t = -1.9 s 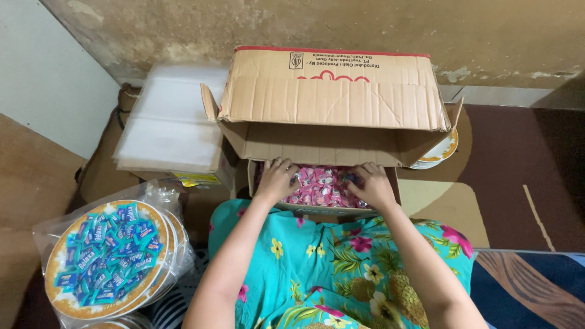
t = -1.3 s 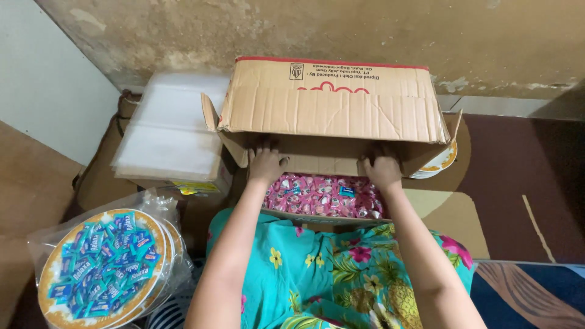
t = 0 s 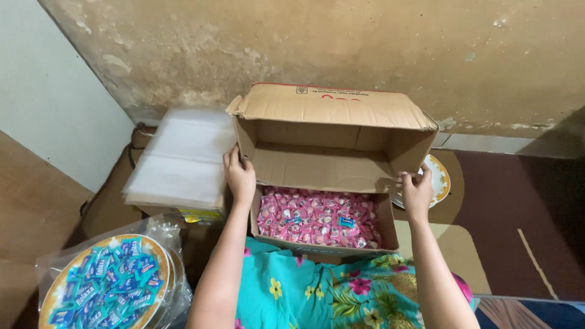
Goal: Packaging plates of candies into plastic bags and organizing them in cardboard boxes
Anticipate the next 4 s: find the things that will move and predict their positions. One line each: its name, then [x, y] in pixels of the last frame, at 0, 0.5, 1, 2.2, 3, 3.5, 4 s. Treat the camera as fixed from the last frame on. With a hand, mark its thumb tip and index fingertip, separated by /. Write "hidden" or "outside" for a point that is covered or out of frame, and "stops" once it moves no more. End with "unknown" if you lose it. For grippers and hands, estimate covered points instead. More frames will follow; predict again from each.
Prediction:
large Yupi cardboard box: [333, 135] [331, 121] [331, 100] [331, 135] [333, 114] [327, 107] [327, 102]
left hand: [244, 158]/[237, 146] [244, 149]/[240, 136] [236, 148]/[237, 140] [247, 149]/[235, 147] [256, 145]/[244, 134] [260, 137]/[248, 123] [264, 136]/[250, 123]
right hand: [402, 174]/[417, 163] [416, 166]/[417, 150] [431, 151]/[425, 150] [422, 145]/[421, 153] [396, 170]/[406, 154] [388, 144]/[400, 129] [368, 142]/[402, 128]

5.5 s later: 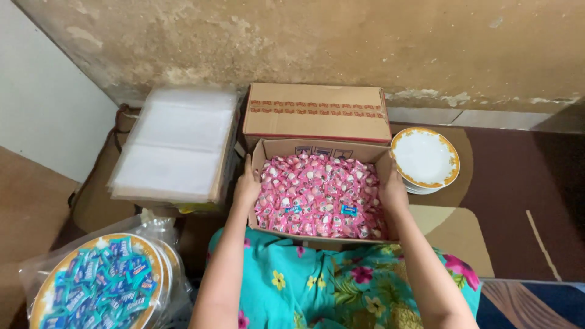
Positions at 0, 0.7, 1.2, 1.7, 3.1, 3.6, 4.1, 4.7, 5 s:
clear plastic bag: hidden hidden hidden hidden [187, 141] [283, 139] [293, 148] [312, 143] [312, 136]
left hand: [255, 173]/[248, 156] [251, 199]/[250, 191] [246, 199]/[244, 188] [257, 200]/[241, 183] [229, 169]/[231, 165] [261, 177]/[268, 173] [259, 182]/[270, 173] [246, 163]/[240, 154] [308, 169]/[315, 188]
right hand: [383, 182]/[395, 159] [374, 210]/[386, 184] [369, 210]/[381, 187] [372, 208]/[382, 189] [424, 177]/[424, 187] [418, 178]/[424, 190] [341, 158]/[348, 151] [362, 150]/[362, 142] [344, 165]/[342, 154]

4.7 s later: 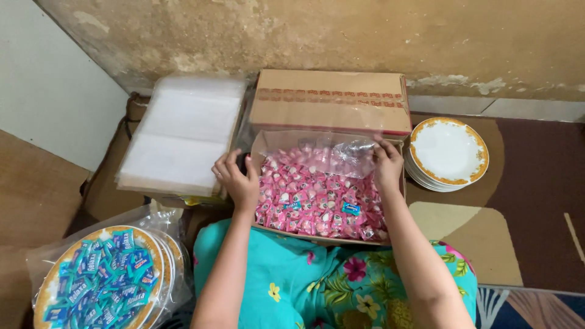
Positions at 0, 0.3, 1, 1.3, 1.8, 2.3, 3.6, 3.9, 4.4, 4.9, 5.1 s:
clear plastic bag: [320, 137] [320, 129] [298, 122] [298, 123] [295, 125] [297, 125] [299, 122] [293, 112] [304, 107] [299, 117] [321, 126]
white plate with gold rim: [449, 151] [449, 151] [449, 151] [449, 151] [456, 147] [466, 147] [340, 170] [332, 154] [340, 135] [326, 156] [330, 173]
left hand: [246, 158]/[239, 148] [314, 165]/[321, 186] [293, 165]/[295, 171] [290, 164]/[294, 168] [292, 161]/[294, 166] [290, 159]/[290, 176] [301, 156]/[300, 149] [300, 150]/[292, 146] [310, 122]/[300, 120] [299, 150]/[291, 142] [301, 157]/[295, 150]
right hand: [375, 145]/[375, 136] [353, 161]/[352, 149] [442, 169]/[465, 184] [445, 175]/[448, 186] [464, 168]/[479, 171] [487, 188]/[492, 185] [382, 179]/[381, 173] [362, 174]/[367, 163] [355, 163]/[365, 154] [359, 172]/[367, 150] [363, 165]/[369, 145]

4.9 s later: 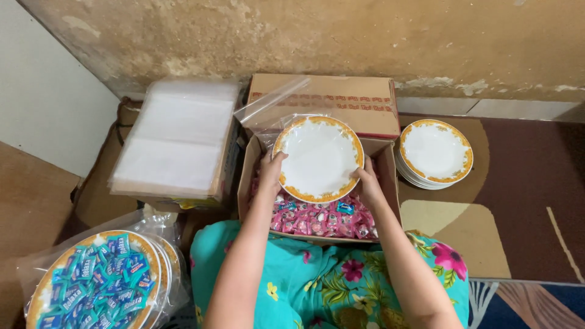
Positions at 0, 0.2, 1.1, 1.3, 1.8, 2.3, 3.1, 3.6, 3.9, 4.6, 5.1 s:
clear plastic bag: [291, 121] [313, 129] [326, 101] [326, 98] [326, 95] [325, 90] stops
white plate with gold rim: [318, 159] [322, 176] [326, 136] [328, 132] [329, 123] [327, 112] stops
blue wrapped candy: [345, 208] [345, 208] [345, 208] [345, 208] [345, 208] [345, 208] [365, 198] [364, 196] [360, 192] [340, 138] [331, 130]
blue wrapped candy: [287, 207] [287, 207] [287, 207] [287, 207] [287, 207] [287, 207] [290, 200] [292, 197] [290, 186] [284, 174] [328, 124]
left hand: [292, 153]/[284, 146] [294, 160]/[288, 153] [285, 125]/[273, 120] [287, 126]/[276, 115] [294, 130]/[283, 116] [295, 149]/[292, 135] [279, 180]/[285, 175] [290, 201]/[295, 193] [287, 187]/[288, 179] [284, 177]/[282, 168] [316, 136]/[324, 126]
right hand: [351, 174]/[357, 152] [354, 167]/[359, 148] [362, 138]/[366, 133] [369, 135]/[378, 132] [368, 140]/[375, 129] [373, 148]/[375, 145] [356, 196]/[356, 185] [366, 197]/[365, 179] [363, 194]/[367, 177] [352, 137]/[346, 128] [368, 168]/[363, 161]

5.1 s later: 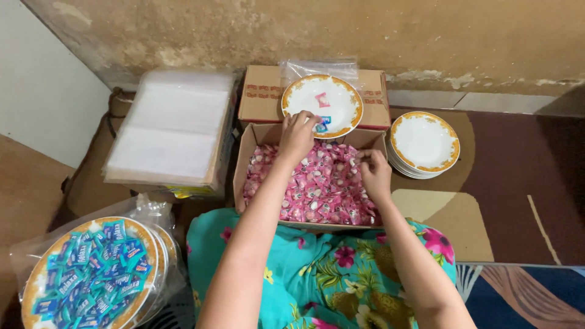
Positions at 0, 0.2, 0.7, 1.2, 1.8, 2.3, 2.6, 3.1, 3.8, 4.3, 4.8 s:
first handful of pink candies: hidden hidden hidden [355, 178] [356, 180] [352, 140] [338, 125] stops
second handful of pink candies: hidden hidden hidden hidden hidden [296, 188] [291, 184] [314, 112] [315, 121] stops
left hand: [312, 132]/[320, 122] [305, 146]/[308, 143] [281, 189]/[289, 177] [292, 178]/[299, 166] [313, 217]/[314, 189] [302, 196]/[309, 184] [297, 187]/[304, 177] [328, 114]/[328, 106] [301, 206]/[305, 186] [297, 190]/[297, 187] [295, 186]/[293, 183]
right hand: [364, 164]/[359, 157] [353, 177]/[352, 169] [342, 203]/[336, 193] [353, 182]/[356, 164] [366, 178]/[361, 168] [348, 147]/[351, 133] [345, 135]/[344, 117] [360, 170]/[357, 161] [331, 212]/[326, 196] [345, 190]/[340, 182] [368, 174]/[365, 167]

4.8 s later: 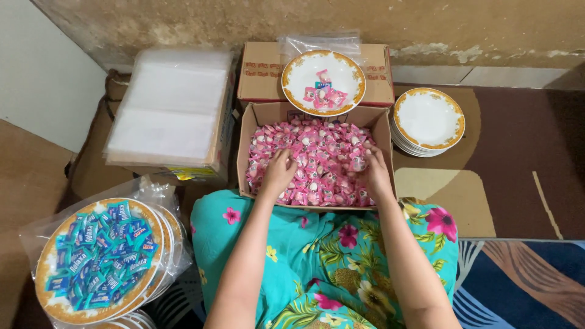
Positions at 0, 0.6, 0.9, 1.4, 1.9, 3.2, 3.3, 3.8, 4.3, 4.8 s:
third handful of pink candies: [359, 161] [336, 98] [332, 96] hidden hidden hidden hidden hidden hidden hidden
fourth handful of pink candies: [290, 160] [288, 160] [289, 151] [310, 96] [311, 95] hidden hidden hidden hidden hidden
fifth handful of pink candies: hidden hidden hidden hidden hidden [351, 137] [343, 121] [330, 89] [336, 79] hidden
sixth handful of pink candies: hidden hidden hidden hidden hidden [288, 153] [288, 152] [284, 151] [301, 98] [316, 87]
left hand: [295, 164]/[293, 161] [293, 163]/[291, 160] [295, 150]/[296, 148] [318, 116]/[323, 97] [308, 181]/[301, 157] [294, 157]/[290, 149] [294, 157]/[291, 148] [290, 153]/[288, 146] [309, 106]/[308, 95] [332, 106]/[327, 92]
right hand: [369, 150]/[365, 143] [343, 112]/[342, 93] [357, 124]/[359, 110] [355, 154]/[354, 147] [330, 183]/[328, 165] [347, 145]/[349, 134] [345, 125]/[350, 117] [318, 105]/[316, 100] [352, 121]/[354, 116] [351, 154]/[351, 145]

